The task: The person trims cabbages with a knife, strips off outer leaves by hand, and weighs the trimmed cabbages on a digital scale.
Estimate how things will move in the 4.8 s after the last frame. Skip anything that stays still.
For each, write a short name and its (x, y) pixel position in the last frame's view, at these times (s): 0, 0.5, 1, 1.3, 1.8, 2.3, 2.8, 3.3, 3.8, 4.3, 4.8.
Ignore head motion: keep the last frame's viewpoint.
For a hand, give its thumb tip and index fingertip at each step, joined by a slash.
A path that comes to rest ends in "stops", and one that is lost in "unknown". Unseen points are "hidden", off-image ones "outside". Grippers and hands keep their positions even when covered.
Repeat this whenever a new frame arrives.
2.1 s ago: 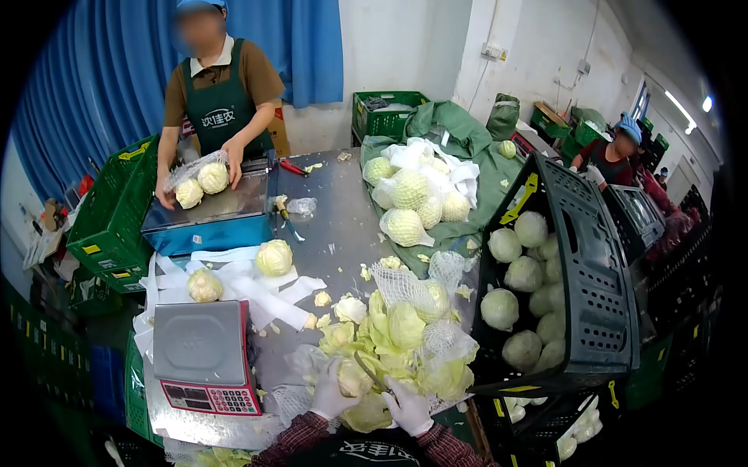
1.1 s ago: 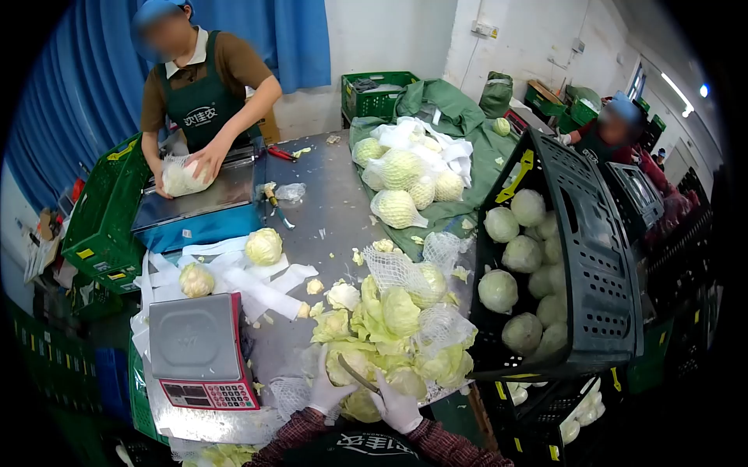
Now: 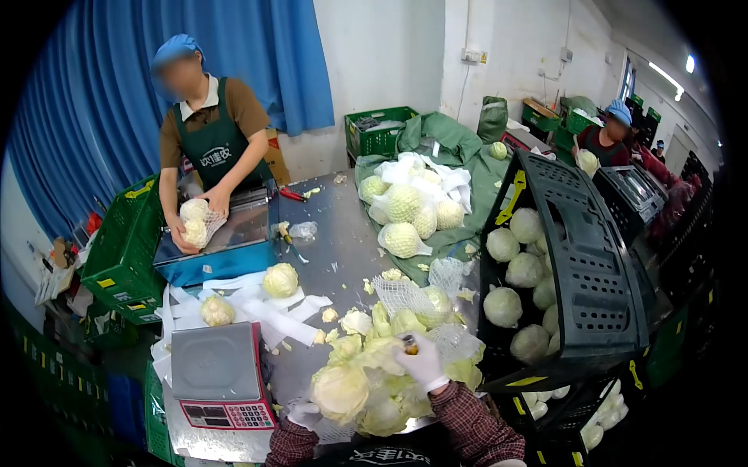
curved trimming knife: (408, 342) (355, 350) (393, 353) (397, 325) (393, 369) (372, 390) (371, 365) (350, 350) (297, 371) (366, 347) (462, 302)
small pale cabbage: (340, 391) (339, 373) (323, 373) (323, 377) (359, 382) (362, 385) (353, 385) (307, 371) (302, 352) (235, 285) (231, 284)
left hand: (317, 408)/(333, 370) (322, 389)/(331, 350) (299, 366)/(329, 351) (295, 365)/(333, 354) (368, 398)/(346, 365) (375, 398)/(345, 372) (365, 402)/(336, 371) (280, 374)/(309, 357) (305, 366)/(288, 345) (247, 285)/(224, 267) (437, 312)/(425, 287)
right hand: (394, 350)/(397, 341) (347, 393)/(364, 354) (380, 363)/(385, 358) (388, 356)/(403, 343) (394, 392)/(396, 376) (384, 407)/(390, 385) (375, 384)/(385, 360) (346, 377)/(355, 354) (310, 381)/(308, 361) (375, 362)/(373, 342) (448, 302)/(453, 309)

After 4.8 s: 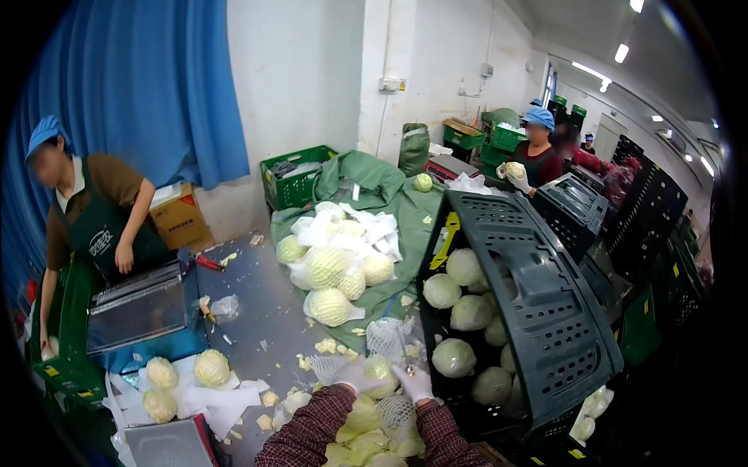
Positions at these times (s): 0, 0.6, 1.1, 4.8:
curved trimming knife: (409, 365) (340, 443) (330, 455) hidden
large green cabbage: (378, 376) (316, 456) outside hidden
white foam net sleeve: (374, 371) (308, 444) outside hidden
left hand: (384, 384)/(366, 358) outside/(293, 441) outside/(298, 465) unknown
right hand: (394, 370)/(401, 373) outside/(341, 445) outside/(349, 465) unknown

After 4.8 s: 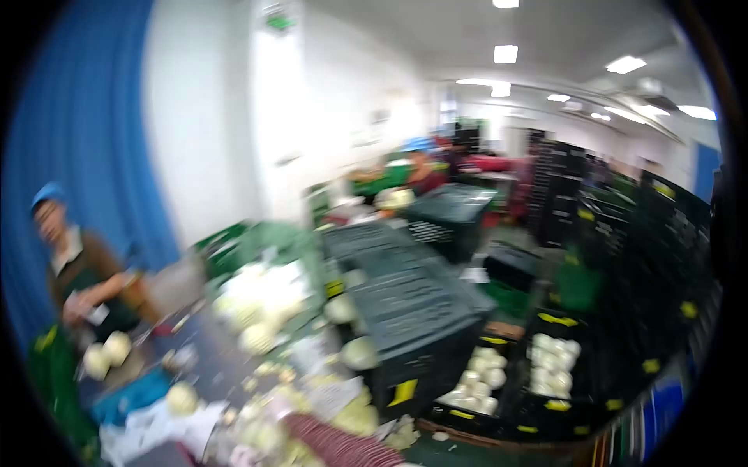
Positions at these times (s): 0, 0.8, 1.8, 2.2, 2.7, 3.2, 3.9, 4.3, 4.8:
curved trimming knife: hidden (253, 431) (249, 420) (294, 407) (286, 421) (257, 438) (279, 377) (269, 399) (317, 388)
large green cabbage: hidden (257, 446) (258, 446) (275, 444) (278, 447) (260, 462) (232, 437) (255, 428) (286, 417)
white foam net sleeve: hidden (260, 451) (259, 449) (281, 443) (282, 450) (260, 461) (235, 414) (212, 425) (231, 444)

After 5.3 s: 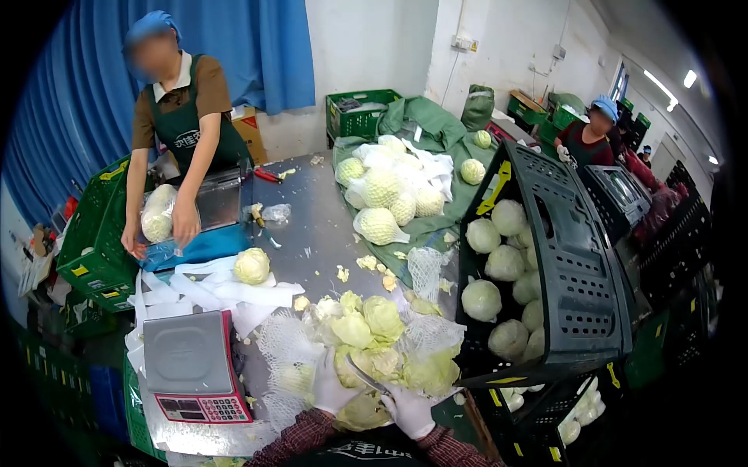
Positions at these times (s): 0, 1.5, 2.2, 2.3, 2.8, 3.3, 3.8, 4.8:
curved trimming knife: (367, 378) (387, 368) (353, 371) (378, 367) (346, 362) (338, 375) (327, 376) (365, 340)
large green cabbage: (356, 367) (353, 370) (351, 367) (351, 368) (337, 384) (333, 387) (320, 382) (340, 373)
left hand: (364, 386)/(331, 348) (365, 391)/(337, 356) (360, 387)/(331, 350) (360, 389)/(333, 353) (345, 403)/(318, 369) (341, 401)/(314, 367) (332, 402)/(293, 358) (339, 407)/(309, 339)
right hand: (383, 398)/(388, 387) (392, 367)/(399, 369) (368, 386)/(377, 388) (381, 368)/(390, 368) (349, 383)/(358, 373) (353, 392)/(363, 360) (348, 398)/(348, 367) (379, 354)/(364, 369)

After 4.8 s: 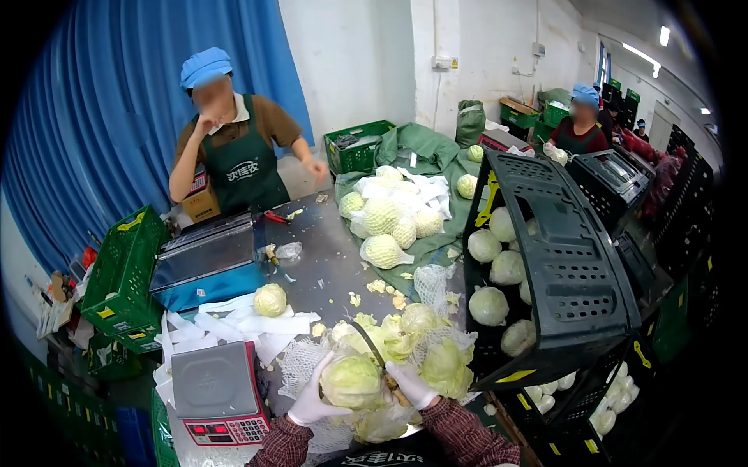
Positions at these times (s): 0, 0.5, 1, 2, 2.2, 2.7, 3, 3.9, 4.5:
curved trimming knife: (374, 353) (375, 366) (379, 388) (360, 398) (383, 393) (382, 340) (382, 366) (359, 364) (352, 367)
large green cabbage: (352, 382) (353, 382) (372, 381) (357, 401) (350, 402) (278, 392) (213, 372) (217, 390) (217, 390)
left hand: (352, 412)/(322, 354) (369, 396)/(337, 376) (382, 399)/(353, 363) (372, 412)/(339, 394) (363, 415)/(322, 385) (262, 394)/(289, 372) (234, 379)/(191, 368) (242, 401)/(193, 404) (243, 403)/(194, 407)
right hand: (387, 363)/(377, 380) (379, 388)/(381, 373) (390, 407)/(393, 386) (374, 414)/(374, 394) (396, 402)/(393, 387) (382, 367)/(391, 344) (385, 384)/(389, 374) (374, 385)/(377, 378) (367, 388)/(369, 381)

